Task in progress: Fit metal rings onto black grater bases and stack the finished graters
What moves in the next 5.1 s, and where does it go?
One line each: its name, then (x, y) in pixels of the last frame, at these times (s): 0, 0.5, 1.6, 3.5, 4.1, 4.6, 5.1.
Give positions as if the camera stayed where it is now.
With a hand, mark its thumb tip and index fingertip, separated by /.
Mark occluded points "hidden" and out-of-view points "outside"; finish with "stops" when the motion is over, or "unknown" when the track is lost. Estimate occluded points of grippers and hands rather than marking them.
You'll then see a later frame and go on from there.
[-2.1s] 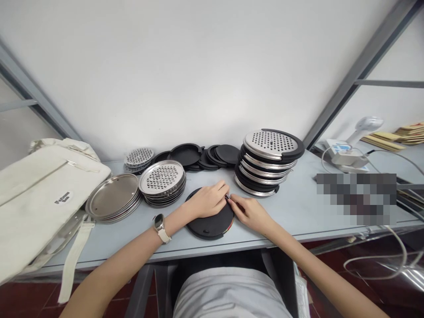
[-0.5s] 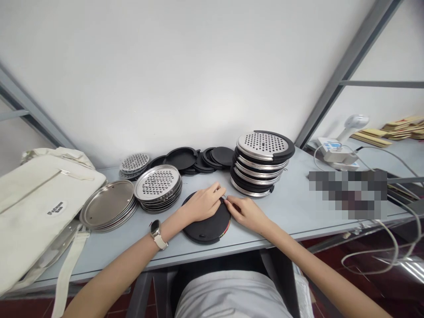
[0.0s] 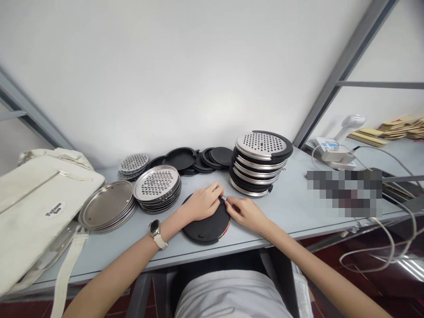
round black grater with perforated metal face: (206, 218) (206, 218) (204, 218) hidden (268, 134) stops
left hand: (218, 199)/(219, 199) (216, 196)/(220, 196) (200, 194)/(205, 195) (180, 211)/(189, 213) (179, 213)/(188, 217) stops
right hand: (226, 204)/(231, 213) (229, 201)/(232, 210) (204, 260)/(196, 211) unknown

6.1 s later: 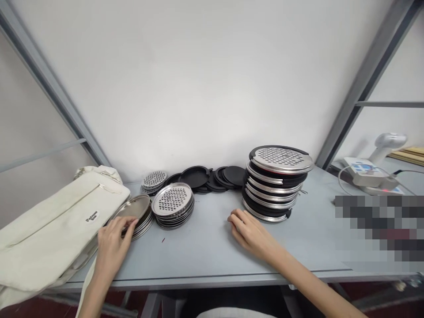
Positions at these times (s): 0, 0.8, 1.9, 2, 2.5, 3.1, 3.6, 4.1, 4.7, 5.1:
round silver metal tray: (130, 215) (222, 226) (221, 227) (220, 228) (220, 228) (221, 229) (220, 228) (223, 225) (223, 229) (220, 232)
small perforated metal disc: (154, 178) (154, 178) (154, 178) (152, 176) (152, 161) (220, 226) (220, 226) (223, 223) (223, 229) (221, 232)
left hand: (136, 222)/(135, 220) (229, 247)/(228, 249) (152, 181)/(152, 178) (149, 176)/(149, 173) (154, 165)/(152, 163) (216, 232)/(216, 231) (204, 216)/(214, 211) (207, 224)/(219, 215) (209, 223)/(215, 224) (220, 240)/(232, 229)
right hand: (234, 225)/(231, 226) (256, 225)/(249, 221) (238, 232)/(232, 230) (238, 232)/(231, 230) (240, 227)/(234, 225) (240, 223)/(235, 222) (227, 237)/(220, 236) (226, 239)/(217, 232) (244, 214)/(240, 218) (239, 220)/(235, 220)

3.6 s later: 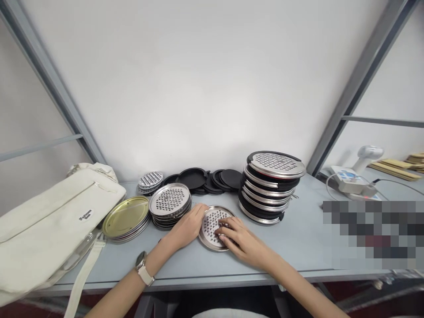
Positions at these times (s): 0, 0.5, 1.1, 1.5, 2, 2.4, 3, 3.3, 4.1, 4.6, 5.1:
round silver metal tray: (217, 229) (220, 226) (220, 230) (218, 233) (215, 242) (215, 241) (214, 241) (210, 246) (211, 257) (212, 254) (214, 253)
small perforated metal disc: (217, 227) (220, 225) (220, 230) (218, 233) (216, 242) (215, 241) (214, 242) (210, 246) (211, 256) (212, 254) (214, 252)
left hand: (202, 217)/(212, 212) (204, 225)/(216, 217) (206, 224)/(213, 225) (217, 241)/(230, 230) (222, 249)/(232, 229) (223, 251)/(232, 231) (222, 245)/(231, 225) (221, 237)/(227, 230) (220, 229)/(221, 236) (220, 231)/(223, 234) (220, 230)/(224, 231)
right hand: (224, 238)/(217, 236) (224, 239)/(215, 233) (240, 216)/(236, 219) (235, 222)/(232, 222) (231, 223)/(228, 224) (232, 223)/(227, 225) (235, 223)/(227, 226) (232, 226)/(229, 226) (230, 233)/(234, 238) (231, 230)/(232, 235) (230, 228)/(233, 234)

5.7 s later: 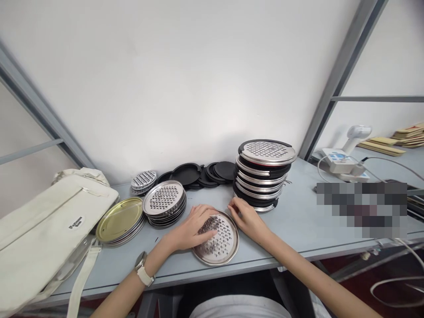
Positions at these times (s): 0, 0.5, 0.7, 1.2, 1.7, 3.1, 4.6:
left hand: (217, 234)/(222, 217) (210, 281)/(220, 214) (210, 279)/(220, 214) (213, 275)/(218, 211) stops
right hand: (230, 208)/(230, 214) (220, 233)/(220, 234) (220, 232)/(219, 235) (221, 229)/(218, 229) (218, 230)/(216, 231) (226, 223)/(220, 225) (225, 221)/(218, 223)

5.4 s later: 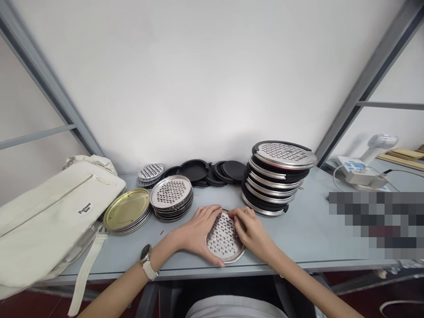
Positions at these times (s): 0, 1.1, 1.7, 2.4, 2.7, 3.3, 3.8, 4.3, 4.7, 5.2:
left hand: (221, 273)/(227, 212) (223, 273)/(228, 209) (223, 270)/(231, 214) (224, 267)/(229, 214) (224, 267)/(229, 215) (225, 265)/(228, 214) (225, 264)/(228, 214) (226, 263)/(229, 211) (226, 265)/(229, 213) (225, 268)/(231, 216)
right hand: (236, 219)/(229, 219) (236, 212)/(232, 211) (234, 214)/(232, 218) (235, 217)/(228, 217) (233, 216)/(228, 218) (227, 223)/(226, 221) (222, 225)/(221, 227) (225, 223)/(222, 224) (226, 223)/(223, 225) (225, 224)/(224, 227)

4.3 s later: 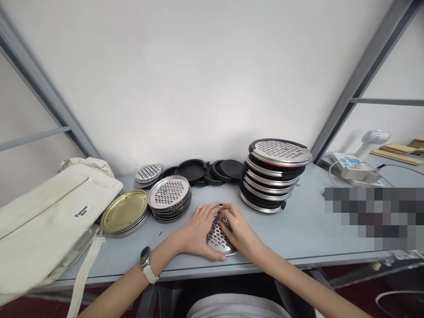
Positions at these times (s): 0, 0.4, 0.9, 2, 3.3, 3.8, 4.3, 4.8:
right hand: (224, 222)/(220, 223) (224, 222)/(221, 224) (224, 223)/(222, 226) (231, 208)/(228, 194) (233, 209)/(228, 203) (226, 227)/(225, 206) (226, 225)/(226, 207) (228, 222)/(227, 207)

